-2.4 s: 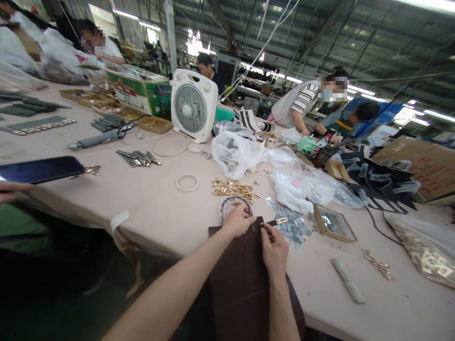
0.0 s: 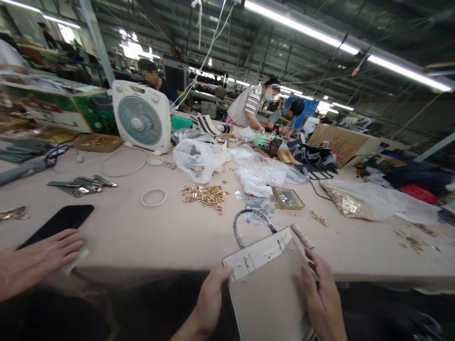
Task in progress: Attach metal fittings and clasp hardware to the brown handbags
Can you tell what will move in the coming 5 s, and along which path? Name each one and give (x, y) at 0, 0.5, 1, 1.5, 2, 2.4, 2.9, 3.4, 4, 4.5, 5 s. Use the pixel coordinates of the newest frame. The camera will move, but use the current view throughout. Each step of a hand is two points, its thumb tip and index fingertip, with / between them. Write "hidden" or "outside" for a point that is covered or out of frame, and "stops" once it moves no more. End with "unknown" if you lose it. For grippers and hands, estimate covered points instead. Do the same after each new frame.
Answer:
brown handbag panel with beige backing and ring handle: (269, 294) (235, 273) (229, 272) (227, 273) (228, 271) (227, 271) (226, 265) (231, 265) (231, 270) (230, 269) (231, 275)
small silver backing plate: hidden hidden hidden hidden hidden hidden hidden hidden (266, 223) (266, 223) (253, 222)
left hand: (230, 262)/(243, 265) (199, 239)/(207, 241) (213, 242)/(214, 231) (233, 235)/(233, 227) (235, 233)/(235, 228) (236, 234)/(236, 229) (236, 233)/(239, 226) (237, 233)/(239, 223) (240, 229)/(238, 227) (239, 228)/(238, 228) (242, 236)/(235, 226)
right hand: (301, 269)/(302, 252) (251, 221)/(243, 223) (241, 223)/(242, 218) (239, 224)/(238, 220) (239, 226)/(236, 224) (238, 225)/(237, 225) (242, 221)/(245, 214) (273, 223)/(273, 221) (268, 225)/(267, 226) (268, 225)/(266, 224) (254, 224)/(254, 224)

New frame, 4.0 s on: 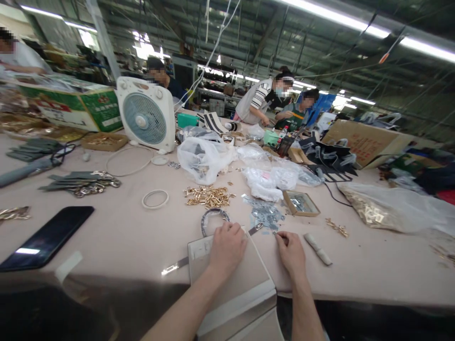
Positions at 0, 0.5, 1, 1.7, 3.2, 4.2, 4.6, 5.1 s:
brown handbag panel with beige backing and ring handle: (235, 289) (233, 288) (234, 295) (233, 295) (234, 292) (225, 302) (223, 301) (232, 290)
small silver backing plate: (276, 233) (276, 233) (262, 233) (243, 240) stops
small silver backing plate: hidden hidden hidden hidden (274, 228) (222, 244) (220, 248) hidden
left hand: (246, 240)/(244, 238) (245, 239)/(244, 238) (248, 248)/(241, 236) (240, 244)/(242, 236) (230, 252)/(229, 236) (221, 256)/(218, 244) (221, 256)/(218, 243) (220, 253)/(220, 240)
right hand: (278, 236)/(277, 236) (278, 236)/(276, 234) (263, 235)/(262, 234) (243, 238)/(245, 241) (273, 230)/(276, 228) (221, 244)/(221, 247) (221, 244)/(220, 243) (277, 226)/(277, 221)

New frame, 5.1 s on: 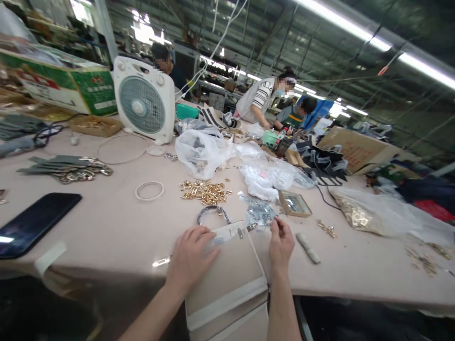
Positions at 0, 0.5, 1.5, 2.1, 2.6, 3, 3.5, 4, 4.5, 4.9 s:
brown handbag panel with beige backing and ring handle: (226, 286) (228, 284) (224, 296) (224, 293) (220, 298) (220, 297) (220, 296) (221, 297) (225, 295) (226, 296)
small silver backing plate: hidden hidden hidden (268, 225) (218, 236) (191, 254) (187, 251) (185, 254) hidden hidden
left hand: (215, 249)/(216, 237) (217, 248)/(216, 235) (195, 265)/(193, 248) (194, 257)/(196, 250) (194, 258)/(194, 253) (197, 265)/(193, 246) (196, 262)/(191, 246) (193, 261)/(191, 246) (199, 266)/(204, 243) (242, 265)/(244, 239)
right hand: (273, 225)/(273, 220) (263, 224)/(261, 217) (262, 229)/(263, 227) (270, 225)/(270, 224) (221, 240)/(223, 233) (197, 251)/(197, 249) (193, 250)/(190, 249) (191, 252)/(192, 247) (305, 241)/(312, 237) (300, 243)/(306, 241)

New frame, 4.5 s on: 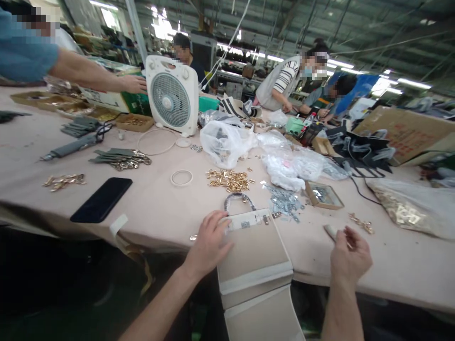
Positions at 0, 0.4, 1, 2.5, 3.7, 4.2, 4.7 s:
grey wrapped pressing tool: (340, 241) (337, 239) (312, 226) (271, 209) (279, 207) (269, 208) (278, 216)
left hand: (230, 241)/(234, 222) (269, 245)/(270, 223) (270, 240)/(267, 223) (266, 229)/(261, 212) (267, 230)/(260, 213) (266, 229)/(259, 212) (252, 235)/(251, 214)
right hand: (336, 230)/(345, 227) (329, 233)/(336, 232) (331, 217)/(315, 215) (277, 197)/(272, 208) (280, 193)/(276, 207) (276, 192)/(274, 207) (293, 204)/(287, 214)

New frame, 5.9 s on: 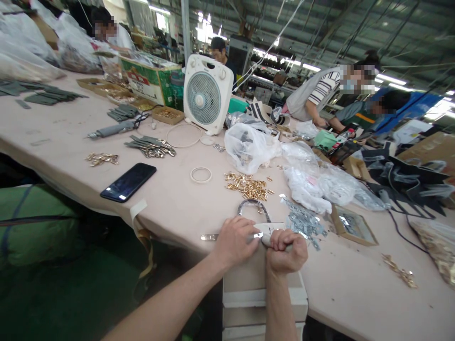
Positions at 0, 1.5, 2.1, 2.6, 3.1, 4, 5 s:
grey wrapped pressing tool: (279, 242) (267, 224) (270, 231) (268, 232) (266, 230) (263, 237) (257, 230)
right hand: (298, 238)/(286, 246) (270, 206)/(265, 220) (285, 218)/(279, 231) (279, 217)/(275, 233) (272, 214)/(271, 231) (270, 226)/(266, 241) (255, 211)/(256, 227)

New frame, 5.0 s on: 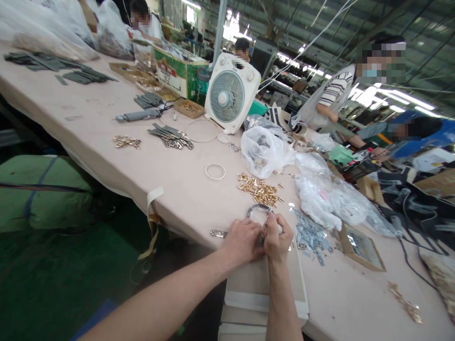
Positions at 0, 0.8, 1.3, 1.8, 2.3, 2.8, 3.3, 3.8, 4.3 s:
grey wrapped pressing tool: (271, 234) (287, 246) (298, 254) (262, 249) (253, 250) (251, 247) (251, 234) (251, 223) (250, 226)
left hand: (266, 250)/(264, 237) (267, 250)/(264, 237) (254, 256)/(259, 230) (245, 255)/(249, 233) (242, 261)/(250, 233) (245, 258)/(250, 234) stops

